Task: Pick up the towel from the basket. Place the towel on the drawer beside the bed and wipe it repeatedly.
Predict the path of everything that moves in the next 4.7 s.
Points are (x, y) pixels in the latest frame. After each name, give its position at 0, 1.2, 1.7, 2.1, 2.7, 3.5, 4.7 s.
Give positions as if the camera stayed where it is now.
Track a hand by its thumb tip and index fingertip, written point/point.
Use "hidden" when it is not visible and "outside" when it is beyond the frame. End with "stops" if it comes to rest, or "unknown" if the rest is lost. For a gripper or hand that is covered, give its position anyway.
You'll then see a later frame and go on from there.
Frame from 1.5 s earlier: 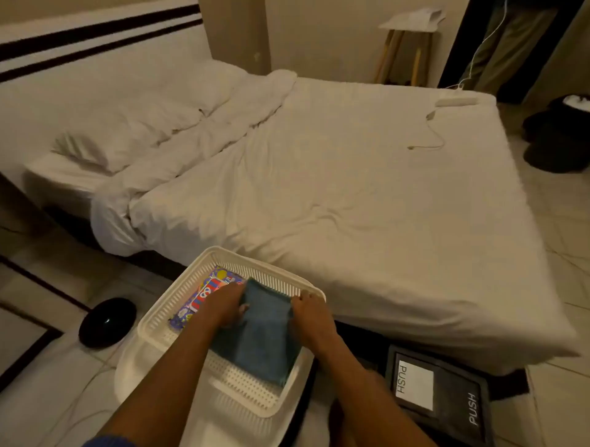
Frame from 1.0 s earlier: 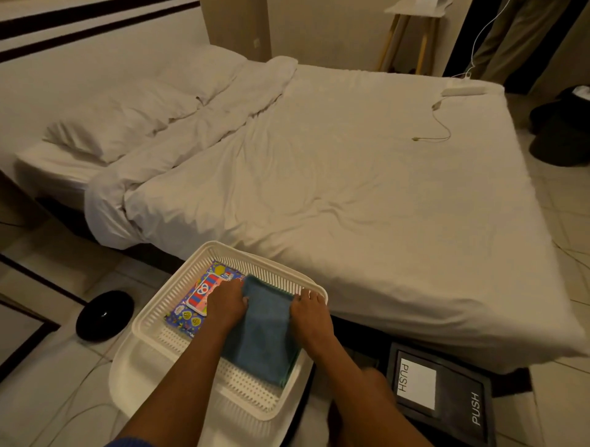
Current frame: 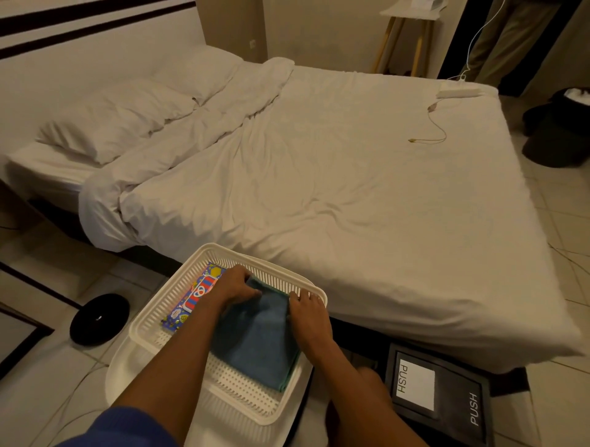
folded blue towel: (259, 334) (350, 284) (489, 378) (505, 382) (477, 398) (465, 410) (460, 404)
left hand: (258, 297)/(254, 289) (317, 246)/(320, 231) (446, 337)/(455, 327) (459, 347)/(466, 344) (434, 405)/(439, 405) (438, 415)/(434, 397) (415, 371)/(411, 345)
right hand: (293, 312)/(292, 300) (400, 265)/(392, 254) (550, 370)/(529, 349) (567, 389)/(543, 364) (523, 444)/(502, 429) (481, 445)/(477, 421) (448, 385)/(464, 362)

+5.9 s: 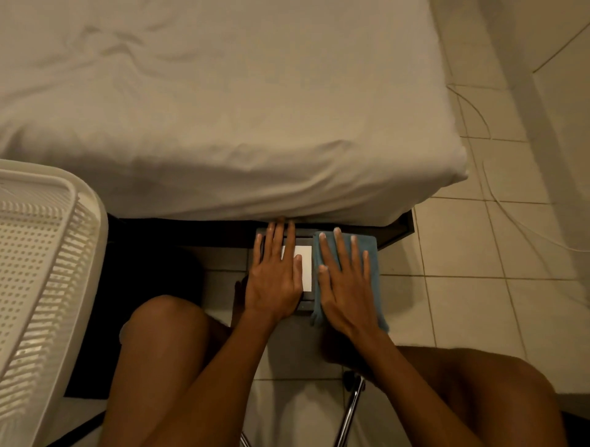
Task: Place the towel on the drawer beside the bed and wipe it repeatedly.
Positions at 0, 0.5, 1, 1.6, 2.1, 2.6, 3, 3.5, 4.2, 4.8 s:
left hand: (297, 256)/(287, 224) (299, 256)/(289, 224) (298, 254)/(286, 223) (296, 253)/(284, 222) (295, 253)/(284, 223) (296, 251)/(286, 222) (294, 250)/(286, 221) (287, 251)/(278, 221) (284, 249)/(277, 221) (279, 249)/(270, 219)
right hand: (324, 266)/(329, 235) (324, 256)/(333, 226) (321, 274)/(332, 242) (325, 258)/(338, 228) (323, 255)/(331, 225) (322, 264)/(331, 235) (319, 267)/(325, 235) (314, 268)/(317, 235) (309, 255)/(313, 222) (303, 263)/(303, 230)

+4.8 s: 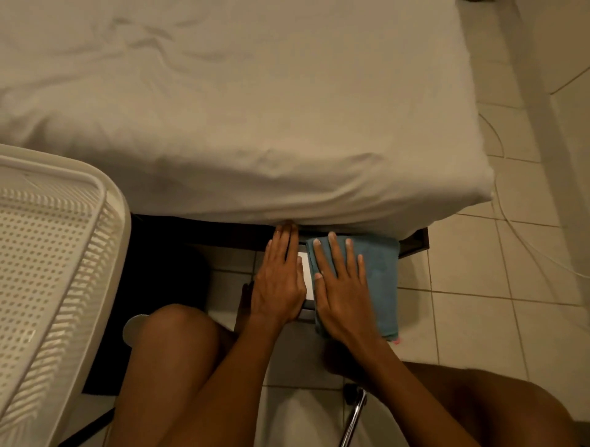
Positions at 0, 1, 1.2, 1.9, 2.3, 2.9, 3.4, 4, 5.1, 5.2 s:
folded blue towel: (356, 287) (358, 282) (357, 282) (363, 283) (361, 279) (362, 279) (357, 283) (361, 289) (370, 288) (366, 293)
left hand: (296, 257)/(289, 226) (299, 257)/(290, 226) (298, 257)/(289, 226) (303, 257)/(296, 227) (300, 257)/(293, 229) (297, 255)/(293, 230) (294, 255)/(288, 230) (298, 255)/(290, 229) (318, 265)/(316, 230) (319, 264)/(315, 229)
right hand: (320, 274)/(322, 241) (326, 265)/(326, 233) (323, 268)/(321, 235) (332, 264)/(338, 232) (335, 254)/(347, 227) (330, 258)/(342, 226) (325, 258)/(340, 230) (332, 273)/(343, 241) (346, 271)/(365, 239) (340, 281)/(360, 250)

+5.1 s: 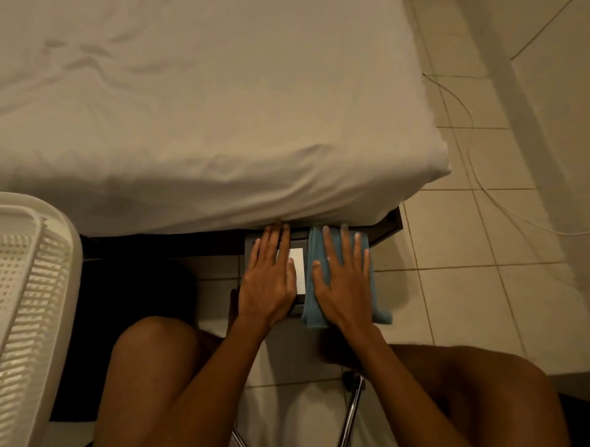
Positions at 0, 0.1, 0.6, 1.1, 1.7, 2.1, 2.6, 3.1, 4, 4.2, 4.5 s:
folded blue towel: (342, 277) (339, 282) (342, 275) (344, 285) (338, 277) (343, 279) (352, 287) (358, 278) (346, 287) (351, 280) (349, 281)
right hand: (317, 263)/(332, 229) (312, 274)/(328, 240) (320, 257)/(334, 226) (322, 272)/(341, 242) (312, 268)/(316, 235) (319, 264)/(329, 232) (336, 271)/(352, 242) (347, 260)/(364, 232) (319, 279)/(337, 251) (335, 267)/(348, 237) (333, 269)/(344, 239)

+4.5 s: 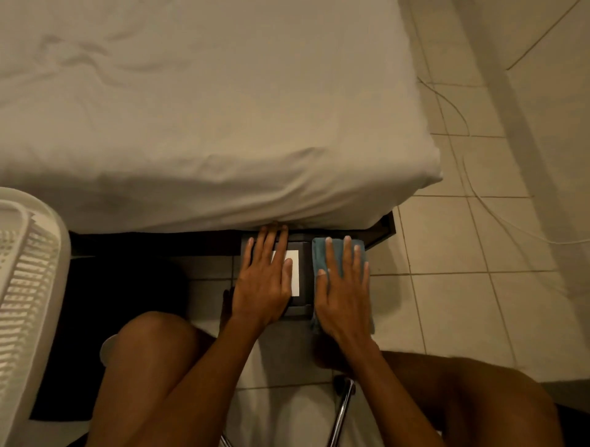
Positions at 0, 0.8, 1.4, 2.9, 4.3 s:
right hand: (324, 272)/(336, 242) (325, 266)/(338, 238) (317, 268)/(334, 238) (309, 268)/(328, 238) (312, 271)/(332, 239)

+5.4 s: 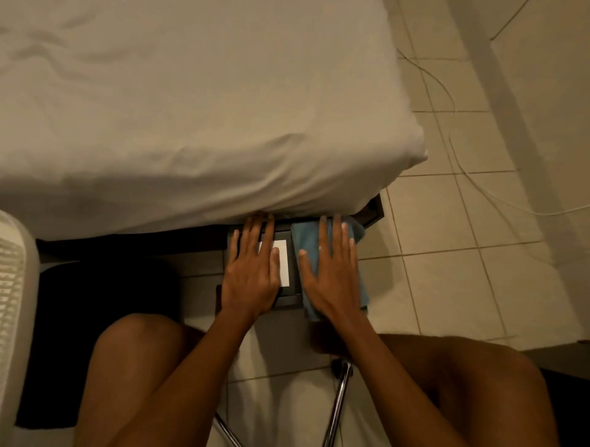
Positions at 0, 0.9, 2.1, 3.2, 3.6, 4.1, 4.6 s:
right hand: (303, 250)/(328, 219) (296, 261)/(321, 230) (296, 252)/(313, 220) (299, 257)/(311, 225) (313, 258)/(324, 228) (304, 264)/(318, 235) (302, 258)/(318, 229)

